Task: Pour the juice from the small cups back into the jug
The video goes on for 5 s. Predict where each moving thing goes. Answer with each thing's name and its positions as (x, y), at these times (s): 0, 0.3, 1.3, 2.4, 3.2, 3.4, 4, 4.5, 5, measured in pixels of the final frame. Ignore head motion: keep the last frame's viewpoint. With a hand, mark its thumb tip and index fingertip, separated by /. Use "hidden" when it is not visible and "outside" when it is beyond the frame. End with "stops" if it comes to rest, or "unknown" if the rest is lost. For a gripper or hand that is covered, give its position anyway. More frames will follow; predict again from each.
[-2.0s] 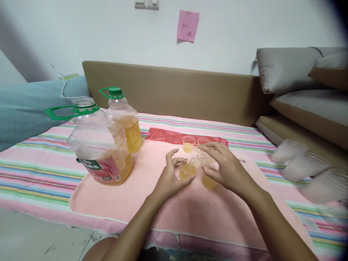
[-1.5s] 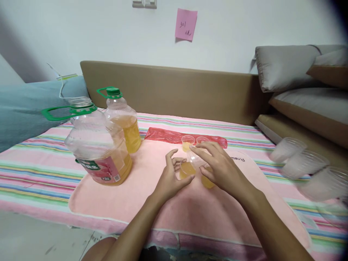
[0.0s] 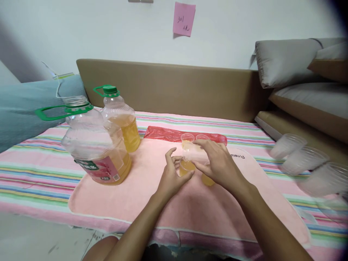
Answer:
small clear plastic cup: (194, 152) (200, 149) (204, 145) (203, 142) (204, 142) (203, 141) (202, 143) (203, 142) (231, 136)
small clear plastic cup: (186, 167) (188, 163) (190, 161) stops
left hand: (194, 171)/(176, 150) (195, 167)/(179, 147) (198, 167)/(182, 146) (192, 166)/(175, 147) (190, 169)/(176, 149) (190, 169)/(176, 149) (190, 169)/(176, 149) (189, 168)/(174, 148) (188, 165)/(172, 147)
right hand: (196, 158)/(192, 146) (198, 153)/(199, 133) (201, 149)/(203, 138) (198, 147)/(205, 133) (200, 145)/(216, 133) (202, 142)/(215, 133) (200, 146)/(215, 133) (202, 146)/(216, 129) (231, 135)/(228, 135)

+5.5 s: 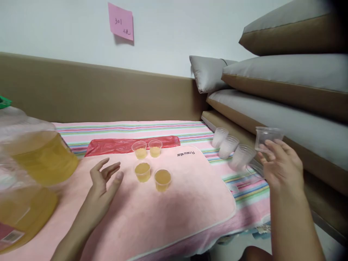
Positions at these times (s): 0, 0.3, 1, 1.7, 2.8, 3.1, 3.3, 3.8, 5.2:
small clear plastic cup: (268, 139) (280, 161) (262, 171) (255, 172) hidden hidden hidden hidden hidden
small clear plastic cup: (140, 150) (140, 150) (140, 150) (140, 150) (140, 150) (140, 153) (135, 151) (108, 183) (141, 200)
small clear plastic cup: (155, 149) (155, 149) (155, 149) (155, 149) (155, 149) (154, 150) (157, 147) (188, 150) (152, 185)
left hand: (120, 172)/(109, 160) (118, 170)/(108, 159) (119, 169)/(109, 159) (118, 169)/(108, 158) (141, 157)/(132, 139) (145, 156)/(134, 138) (140, 151)/(127, 136) (114, 186)/(88, 157) (153, 209)/(131, 172)
right hand: (260, 141)/(274, 142) (266, 158)/(278, 158) (251, 173)/(271, 165) (250, 174)/(269, 163) (154, 158)/(158, 142) (151, 155)/(156, 144) (154, 148)/(161, 140) (183, 149)/(190, 137) (157, 196)/(149, 174)

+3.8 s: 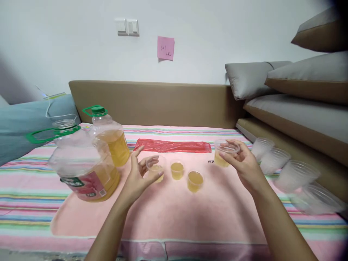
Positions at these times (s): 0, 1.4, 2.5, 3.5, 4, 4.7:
small clear plastic cup: (156, 169) (178, 189) (180, 190) (178, 189) (177, 189) (173, 188)
small clear plastic cup: (225, 153) (190, 177) (191, 179) (183, 173) (182, 172) (179, 174)
left hand: (162, 171)/(144, 148) (190, 198)/(171, 165) (189, 200)/(171, 166) (186, 198)/(169, 166) (184, 196)/(167, 166) (182, 196)/(164, 166)
right hand: (220, 151)/(226, 141) (194, 188)/(187, 167) (197, 185)/(181, 168) (194, 178)/(170, 176) (188, 175)/(168, 175) (186, 178)/(170, 163)

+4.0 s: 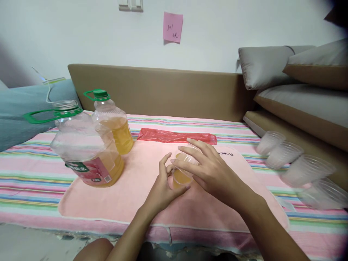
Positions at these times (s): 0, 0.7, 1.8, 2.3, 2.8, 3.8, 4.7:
small clear plastic cup: (182, 178) (179, 177) (176, 176) (174, 175) stops
small clear plastic cup: (189, 160) (186, 163) (181, 161) (180, 159) (179, 161) (179, 157) (179, 156)
left hand: (190, 185)/(172, 154) (188, 184)/(169, 155) (184, 181)/(164, 154) (182, 180)/(162, 153) stops
right hand: (194, 164)/(174, 163) (193, 167)/(176, 151) (184, 168)/(186, 151) (184, 165)/(185, 145) (181, 167)/(187, 153) (181, 163)/(191, 149) (180, 161)/(194, 145)

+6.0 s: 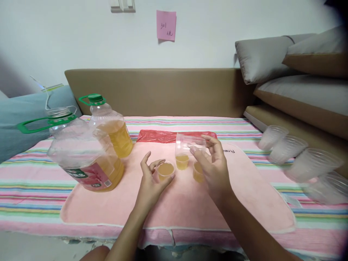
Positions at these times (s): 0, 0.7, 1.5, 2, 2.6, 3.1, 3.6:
small clear plastic cup: (166, 173) (162, 159) (163, 158) (172, 156) stops
small clear plastic cup: (190, 146) (232, 135) (302, 133) outside outside (338, 184) (338, 184)
left hand: (173, 174)/(151, 153) (169, 158)/(150, 145) (171, 160)/(146, 144) unknown
right hand: (191, 147)/(201, 138) (237, 136)/(243, 142) (303, 134)/(304, 137) outside (330, 177)/outside (334, 179)/outside (337, 177)/outside

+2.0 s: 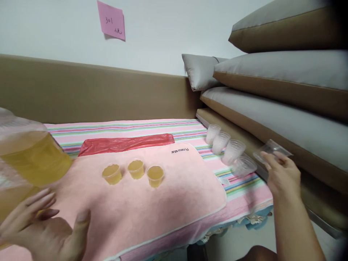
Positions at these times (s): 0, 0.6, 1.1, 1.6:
small clear plastic cup: (273, 155) (252, 161) (246, 165) (246, 166)
right hand: (260, 153)/(275, 153) (242, 162)/(256, 160) (243, 163)/(263, 154) (245, 161)/(262, 152)

